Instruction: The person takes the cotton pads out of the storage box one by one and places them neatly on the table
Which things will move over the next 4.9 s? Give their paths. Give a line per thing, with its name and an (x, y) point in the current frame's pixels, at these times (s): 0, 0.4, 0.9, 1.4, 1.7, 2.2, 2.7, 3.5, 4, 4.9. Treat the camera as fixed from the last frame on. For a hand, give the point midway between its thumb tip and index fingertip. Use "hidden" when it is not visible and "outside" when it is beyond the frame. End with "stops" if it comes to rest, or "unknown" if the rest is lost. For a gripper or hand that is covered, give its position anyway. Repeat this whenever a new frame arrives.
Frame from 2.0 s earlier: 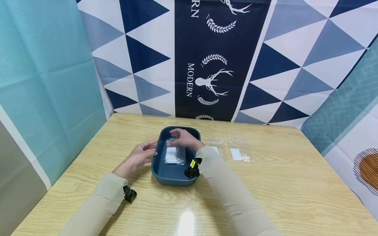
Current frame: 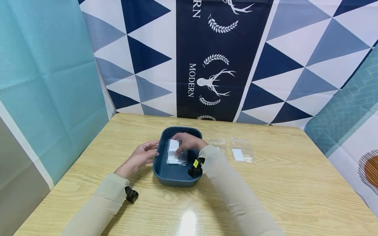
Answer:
clear zip bag with white cotton pad: (175, 146) (175, 142) (175, 137) (180, 134) (188, 133) (202, 136) (220, 141) (248, 149) (263, 150) (272, 147)
right hand: (179, 147) (178, 144) (178, 138) (183, 135) (190, 134) (203, 137) (221, 141) (249, 149) (265, 149) (277, 148)

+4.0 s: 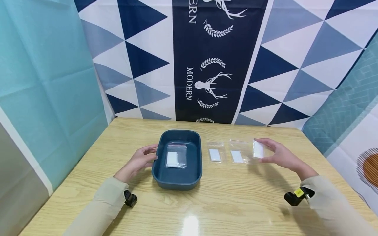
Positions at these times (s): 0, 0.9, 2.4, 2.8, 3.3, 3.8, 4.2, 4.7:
clear zip bag with white cotton pad: (259, 149) (268, 147) (262, 154) stops
right hand: (262, 150) (274, 148) (261, 148) (253, 148) (244, 146) (235, 143) (230, 139) (224, 135)

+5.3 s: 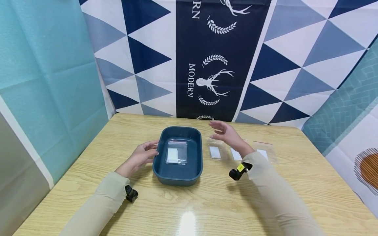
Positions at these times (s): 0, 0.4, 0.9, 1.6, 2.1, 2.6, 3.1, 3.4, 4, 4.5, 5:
right hand: (216, 129) (209, 126) (200, 124) (190, 124) (183, 125) (179, 126) (177, 131) (176, 136) (176, 144) (176, 153) (177, 154)

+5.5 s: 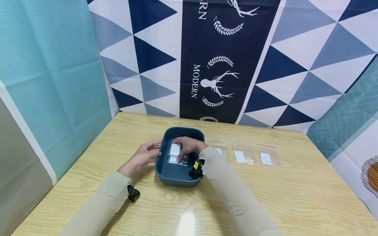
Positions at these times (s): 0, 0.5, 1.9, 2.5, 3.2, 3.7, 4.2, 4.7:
clear zip bag with white cotton pad: (176, 149) (176, 143) (183, 142) (196, 145) (216, 162) (221, 170) (223, 181) (222, 186)
right hand: (180, 152) (181, 144) (187, 142) (200, 146) (218, 162) (225, 171) (227, 182) (227, 188)

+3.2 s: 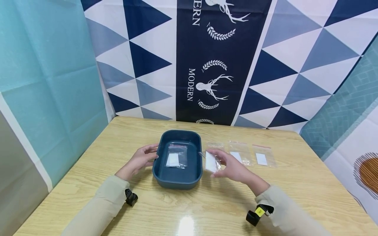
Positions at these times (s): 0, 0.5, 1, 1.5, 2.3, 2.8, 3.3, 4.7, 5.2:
clear zip bag with white cotton pad: (211, 162) (216, 168) (218, 178) (216, 183) stops
right hand: (214, 162) (221, 171) (223, 183) (223, 189) (221, 175) (218, 165) (213, 158) (193, 143) (183, 137)

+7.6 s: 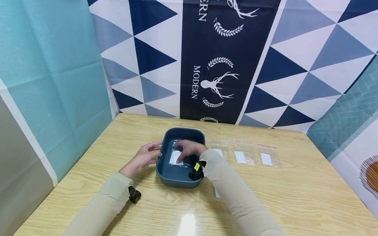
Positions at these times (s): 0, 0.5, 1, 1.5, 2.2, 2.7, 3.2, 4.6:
clear zip bag with white cotton pad: (177, 156) (177, 157) (176, 154) (175, 151) (175, 147) (177, 148) (184, 151) (235, 171)
right hand: (180, 154) (180, 157) (180, 156) (179, 152) (179, 148) (181, 149) (187, 151) (239, 170)

